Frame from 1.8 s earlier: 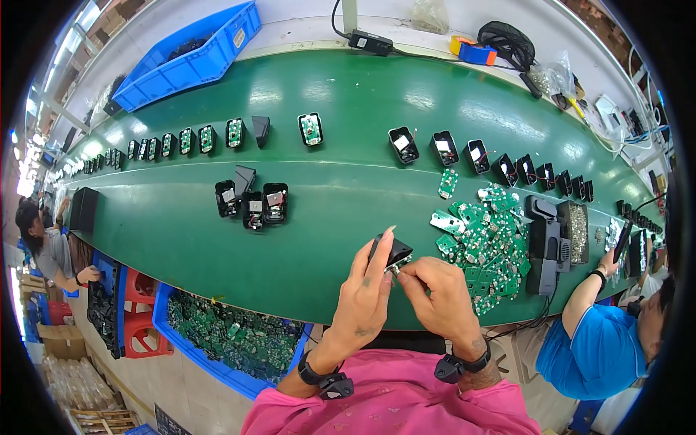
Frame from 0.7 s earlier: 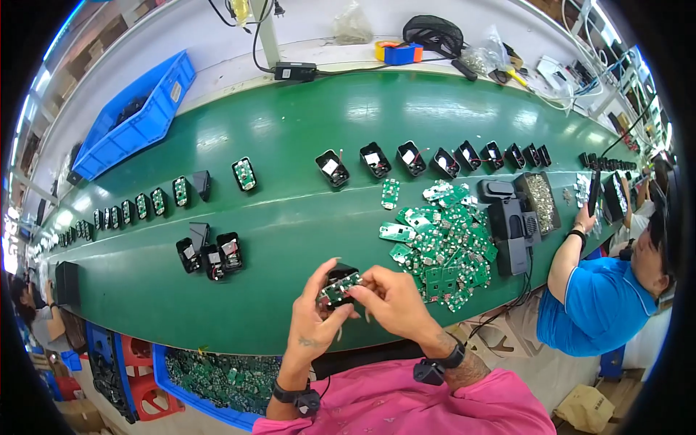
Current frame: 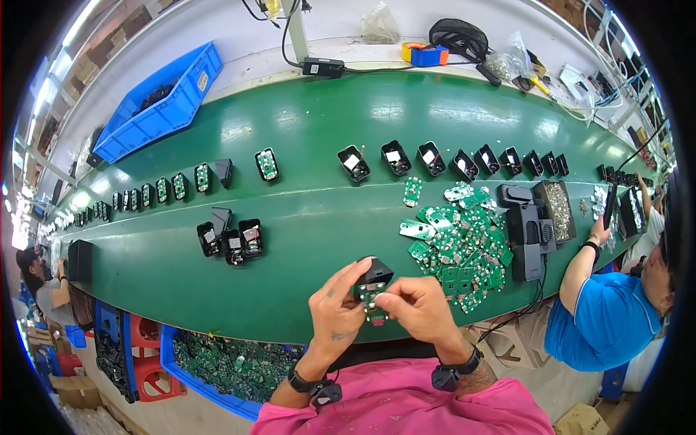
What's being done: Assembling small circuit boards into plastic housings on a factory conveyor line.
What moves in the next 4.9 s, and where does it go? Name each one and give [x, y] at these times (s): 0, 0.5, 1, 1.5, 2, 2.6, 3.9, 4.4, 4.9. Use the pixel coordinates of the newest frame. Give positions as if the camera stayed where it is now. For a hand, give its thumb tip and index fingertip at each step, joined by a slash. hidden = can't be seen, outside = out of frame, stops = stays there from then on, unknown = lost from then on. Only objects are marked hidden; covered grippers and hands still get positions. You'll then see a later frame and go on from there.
black plastic housing: [375, 277] [363, 268] [363, 262] [356, 243] [313, 151] [304, 158] stops
green circuit board: [373, 301] [367, 280] [364, 267] [356, 244] [312, 149] [304, 156] stops
black plastic housing: [353, 163] [353, 163] [353, 163] [353, 163] [353, 163] [337, 214] [380, 257] [379, 252] [391, 266]
green circuit board: [412, 191] [412, 191] [412, 191] [412, 191] [415, 190] [402, 205] [375, 267] [383, 267] [388, 283]
left hand: [370, 295]/[367, 259] [356, 288]/[353, 250] [365, 269]/[361, 250] [349, 240]/[346, 227] [313, 154]/[292, 137] [339, 217]/[343, 205] [383, 273]/[372, 243] [383, 275]/[363, 243] [384, 289]/[380, 252]
right hand: [380, 296]/[384, 302] [377, 282]/[386, 290] [377, 270]/[377, 248] [363, 248]/[358, 227] [413, 199]/[419, 178] [409, 207]/[414, 199] [391, 266]/[394, 250] [398, 277]/[401, 275] [397, 294]/[404, 292]

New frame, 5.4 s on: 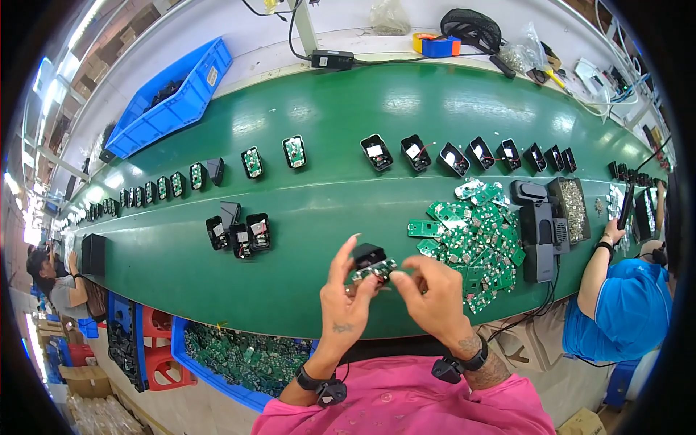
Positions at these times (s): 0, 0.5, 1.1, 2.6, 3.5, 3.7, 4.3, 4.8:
black plastic housing: [369, 258] [397, 261] [403, 264] [385, 247] [442, 273] [365, 211] [327, 149] [327, 149]
green circuit board: [373, 271] [392, 279] [402, 285] [387, 248] [371, 216] [367, 210] [327, 147] [327, 147]
black plastic housing: [376, 152] [376, 152] [376, 152] [376, 152] [376, 152] [376, 152] [372, 156] [411, 233]
green circuit board: [425, 228] [425, 228] [425, 228] [425, 228] [425, 228] [428, 225] [440, 215] [426, 242]
left hand: [375, 279]/[361, 244] [389, 290]/[390, 248] [384, 279]/[394, 244] [363, 241]/[364, 226] [402, 263]/[401, 246] [340, 198]/[344, 185] [378, 180]/[349, 138] [385, 237]/[396, 218]
right hand: [394, 280]/[400, 277] [390, 287]/[396, 281] [403, 281]/[411, 290] [377, 249]/[377, 221] [408, 265]/[412, 232] [401, 250]/[401, 222] [446, 223]/[445, 220] [432, 247]/[426, 242]

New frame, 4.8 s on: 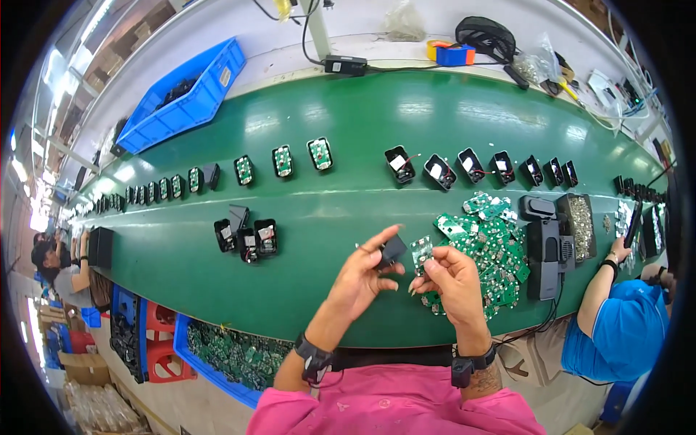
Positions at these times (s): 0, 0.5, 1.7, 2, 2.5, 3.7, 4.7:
black plastic housing: [391, 250] [374, 271] [384, 271] [387, 274] [390, 277] [381, 275] [393, 272]
green circuit board: [422, 254] [400, 287] [395, 280] [393, 279] [396, 284] [386, 283] [396, 287]
left hand: [379, 248]/[393, 228] [385, 284]/[392, 255] [395, 296]/[381, 251] [393, 289]/[385, 251] [394, 292]/[386, 258] [382, 291]/[379, 256] [391, 312]/[391, 259]
right hand: [428, 260]/[423, 254] [401, 295]/[409, 266] [401, 281]/[410, 263] [402, 283]/[409, 265] [406, 293]/[406, 289] [401, 288]/[405, 285] [407, 277]/[410, 291]

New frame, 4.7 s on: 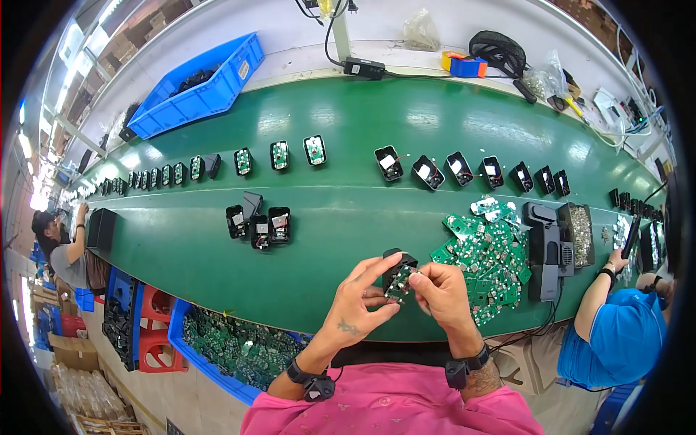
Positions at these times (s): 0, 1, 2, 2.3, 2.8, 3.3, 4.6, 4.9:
black plastic housing: [399, 266] [408, 265] [397, 245] [355, 155] [342, 157] stops
green circuit board: [400, 283] [408, 278] [399, 244] [355, 152] [342, 156] stops
black plastic housing: [388, 163] [388, 163] [388, 163] [388, 163] [389, 162] [385, 255] [404, 270] [410, 271]
green circuit board: hidden hidden hidden hidden [455, 224] [457, 245] [409, 275] [408, 272]
left hand: [394, 307]/[397, 254] [386, 283]/[393, 252] [375, 238]/[377, 220] [338, 155]/[333, 143] [391, 181]/[373, 148] [373, 262]/[378, 247] [417, 295]/[404, 247] [408, 278]/[405, 250]
right hand: [412, 274]/[413, 288] [409, 273]/[415, 282] [398, 263]/[402, 239] [380, 299]/[385, 283] [457, 236]/[467, 220] [469, 231]/[455, 236] [419, 276]/[427, 262] [419, 277]/[421, 261]

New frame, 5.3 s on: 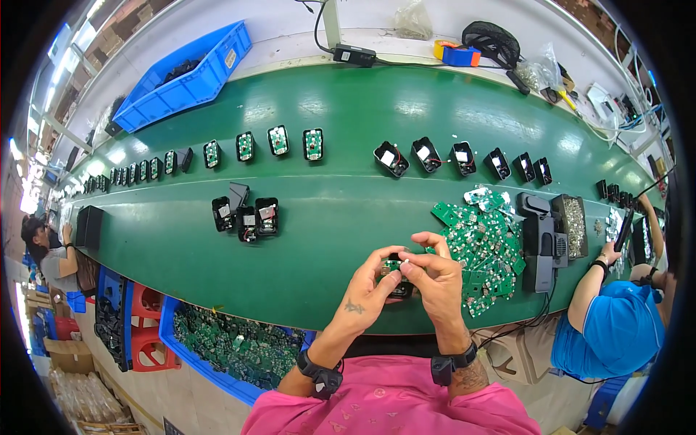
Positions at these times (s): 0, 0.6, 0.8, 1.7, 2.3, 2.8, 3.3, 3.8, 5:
black plastic housing: [398, 275] [385, 249] [389, 251] [379, 253] [361, 264] [363, 272] [369, 269] [378, 269] [325, 151]
green circuit board: [395, 264] [387, 262] [389, 266] [382, 268] [368, 280] [364, 301] [369, 284] [378, 272] [325, 150]
left hand: [398, 274]/[400, 249] [382, 269]/[377, 235] [381, 270]/[383, 234] [379, 274]/[381, 241] [374, 286]/[368, 243] [380, 278]/[383, 241] [369, 282]/[376, 245] [374, 267]/[373, 244] [372, 171]/[339, 138]
right hand: [403, 269]/[400, 255] [399, 274]/[401, 272] [398, 279]/[400, 278] [394, 275]/[396, 276] [386, 279]/[389, 277] [397, 281]/[408, 293] [392, 271]/[401, 283] [388, 272]/[402, 287] [447, 226]/[455, 211]

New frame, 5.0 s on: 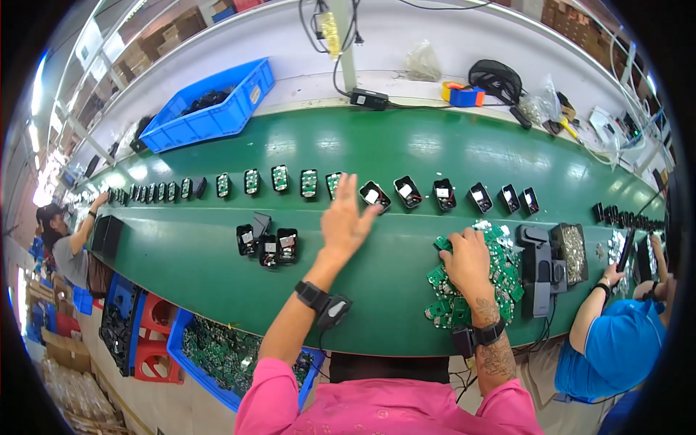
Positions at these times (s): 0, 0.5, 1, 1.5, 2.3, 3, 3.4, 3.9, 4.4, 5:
black plastic housing: [375, 197] [372, 232] [390, 279] [383, 282] [404, 284] [406, 277] [409, 280] [408, 279] stops
green circuit board: [445, 245] [441, 250] [398, 288] [400, 307] [402, 294] [406, 291] [409, 295] [413, 291] [401, 296] [410, 298]
left hand: [377, 205]/[348, 175] [383, 245]/[380, 218] [392, 293]/[401, 284] [389, 290]/[397, 285] [401, 303]/[398, 265] [399, 296]/[397, 268] [398, 300]/[405, 276] [400, 302]/[409, 277] [402, 305]/[396, 266] [404, 299]/[410, 268]
right hand: [445, 256]/[453, 241] [449, 258]/[444, 259] [412, 290]/[409, 273] [411, 311]/[408, 295] [411, 296]/[417, 298] [412, 302]/[415, 298] [414, 307]/[416, 304] [414, 303]/[419, 305] [414, 291]/[418, 291] [422, 300]/[428, 308]

